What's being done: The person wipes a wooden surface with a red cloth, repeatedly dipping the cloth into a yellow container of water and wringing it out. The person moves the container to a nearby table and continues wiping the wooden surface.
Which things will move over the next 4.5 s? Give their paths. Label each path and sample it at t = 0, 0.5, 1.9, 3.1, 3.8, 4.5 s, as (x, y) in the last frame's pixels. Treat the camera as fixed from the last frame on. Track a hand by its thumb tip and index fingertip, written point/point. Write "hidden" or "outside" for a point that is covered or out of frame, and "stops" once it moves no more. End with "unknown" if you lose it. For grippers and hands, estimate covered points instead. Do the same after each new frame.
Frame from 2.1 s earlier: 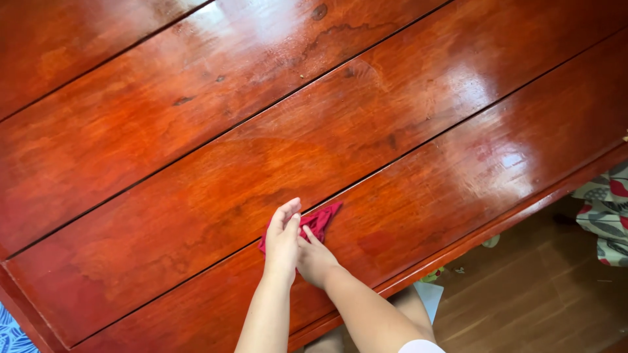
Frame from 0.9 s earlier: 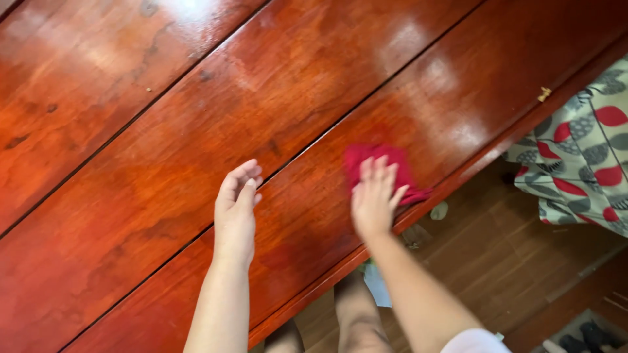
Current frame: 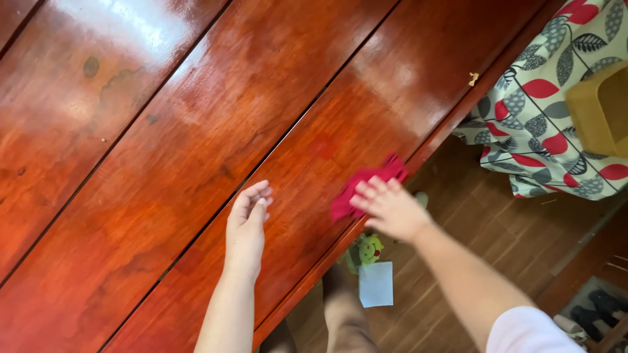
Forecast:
red cloth: (369, 187) (389, 173) (358, 132) (133, 224) (133, 170) (191, 78)
left hand: (261, 202)/(266, 184) (269, 208)/(274, 191) (241, 217)/(244, 200) (158, 277)/(154, 260) (128, 240)/(126, 223) (152, 204)/(152, 185)
right hand: (367, 224)/(353, 197) (370, 210)/(372, 191) (358, 154)/(358, 125) (158, 237)/(128, 214) (168, 208)/(134, 198) (193, 135)/(180, 95)

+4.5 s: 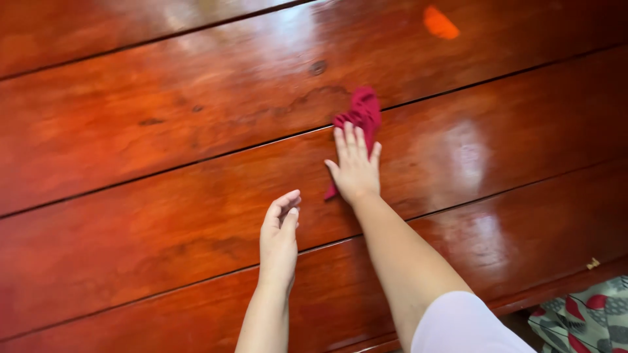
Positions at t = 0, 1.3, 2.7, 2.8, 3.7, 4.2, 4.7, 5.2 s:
red cloth: (359, 123) (347, 166) (278, 143) (266, 153) (459, 266) (351, 314) (450, 285) (538, 264)
left hand: (294, 210)/(298, 193) (366, 188)/(369, 172) (275, 233)/(276, 215) (264, 237)/(266, 217) (302, 270)/(306, 249) (354, 271)/(359, 254) (417, 269)/(423, 256) (482, 272)/(489, 260)
right hand: (327, 161)/(341, 128) (329, 202)/(318, 179) (274, 164)/(255, 146) (264, 189)/(252, 169) (427, 265)/(427, 247) (332, 311)/(320, 304) (425, 295)/(418, 283) (493, 268)/(489, 258)

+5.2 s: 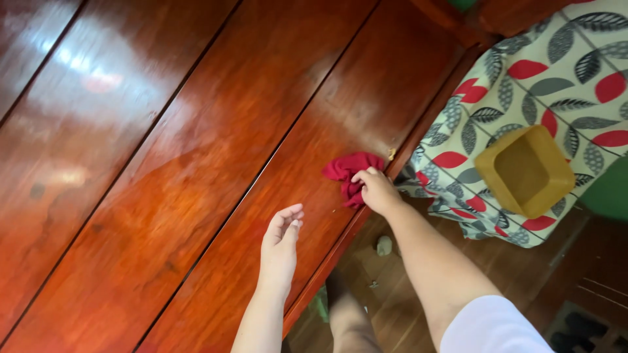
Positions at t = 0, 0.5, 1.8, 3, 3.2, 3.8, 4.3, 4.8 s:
red cloth: (352, 175) (364, 169) (346, 182) (342, 230) (311, 277) (259, 211) (253, 167) (204, 190)
left hand: (295, 224)/(300, 208) (329, 192)/(333, 178) (296, 215)/(300, 199) (278, 263)/(281, 248) (274, 267)/(279, 250) (230, 272)/(235, 252) (223, 221)/(223, 202) (231, 156)/(230, 143)
right hand: (367, 185)/(357, 181) (387, 159)/(384, 145) (328, 215)/(330, 194) (342, 241)/(336, 236) (313, 289)/(304, 285) (278, 206)/(263, 195) (277, 195)/(250, 189) (228, 210)/(213, 206)

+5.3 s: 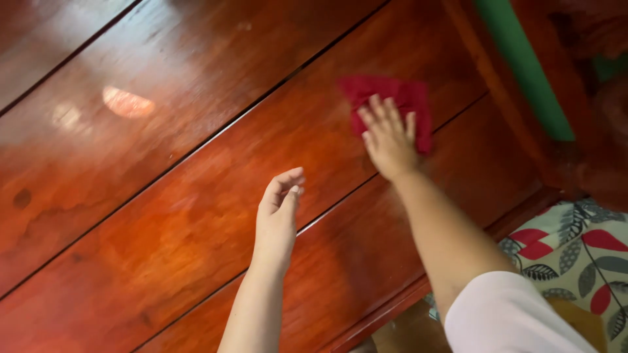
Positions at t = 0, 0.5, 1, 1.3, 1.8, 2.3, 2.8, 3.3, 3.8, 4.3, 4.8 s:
red cloth: (390, 110) (424, 84) (219, 194) (291, 104) (410, 43) (451, 116) (479, 177) (446, 212) (389, 268) (304, 311) (334, 260)
left hand: (296, 190)/(302, 173) (295, 168)/(301, 151) (289, 143)/(294, 125) (294, 138)/(302, 121) (316, 131)/(326, 116) (363, 139)/(373, 126) (404, 185)/(412, 169) (393, 224)/(404, 206) (325, 280)/(334, 259) (262, 316)/(272, 292) (249, 319)/(257, 296)
right hand: (365, 135)/(362, 108) (383, 94)/(395, 59) (229, 222)/(212, 209) (273, 142)/(258, 119) (385, 67)/(399, 31) (432, 134)/(451, 107) (459, 185)/(483, 162) (423, 228)/(441, 203) (366, 289)/(381, 261) (319, 308)/(310, 290) (307, 297)/(316, 262)

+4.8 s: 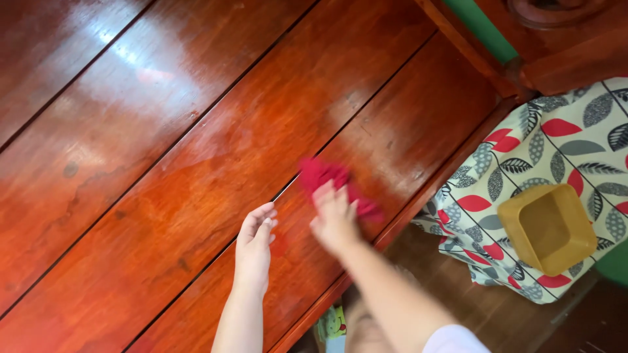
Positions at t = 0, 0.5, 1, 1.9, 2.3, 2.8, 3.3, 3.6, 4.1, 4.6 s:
red cloth: (335, 186) (298, 287) (386, 184) (293, 245) (394, 133) (382, 96) (224, 180) (216, 259) (266, 314) (316, 289)
left hand: (267, 222)/(272, 206) (269, 231)/(272, 215) (287, 235)/(290, 218) (281, 210)/(282, 194) (286, 194)/(289, 179) (277, 190)/(278, 175) (219, 235)/(217, 220) (180, 276)/(180, 259) (206, 309)/(209, 289) (263, 303)/(268, 284)
right hand: (316, 222)/(319, 191) (311, 317)/(294, 305) (365, 207)/(372, 183) (309, 268)/(285, 265) (399, 162)/(390, 136) (350, 120)/(365, 91) (227, 222)/(209, 195) (231, 297)/(216, 285) (287, 337)/(269, 336) (333, 301)/(325, 299)

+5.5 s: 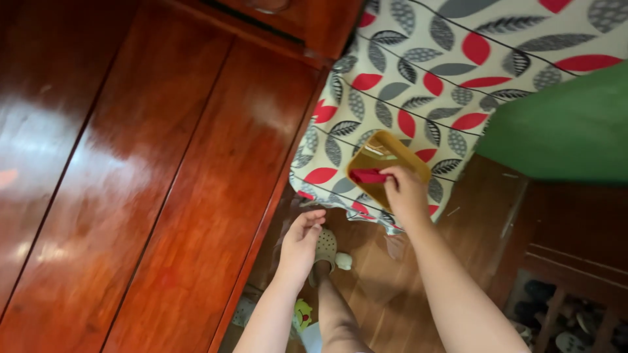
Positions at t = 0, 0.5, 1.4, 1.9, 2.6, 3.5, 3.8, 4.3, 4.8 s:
red cloth: (370, 176) (372, 174) (375, 169) (387, 164) (354, 144) (359, 141) (355, 147) hidden hidden
left hand: (318, 226)/(323, 214) (328, 212)/(333, 201) (363, 188)/(368, 177) (364, 170)/(368, 161) (343, 153)/(348, 146) (363, 139)/(365, 132) (352, 133)/(351, 124) (356, 122)/(346, 118) (349, 117)/(342, 113)
right hand: (391, 176)/(387, 170) (370, 188)/(366, 174) (374, 175)/(378, 165) (391, 153)/(395, 163) (356, 157)/(356, 149) (369, 138)/(355, 135) (371, 142)/(360, 137) (354, 129)/(341, 124) (355, 135)/(349, 133)

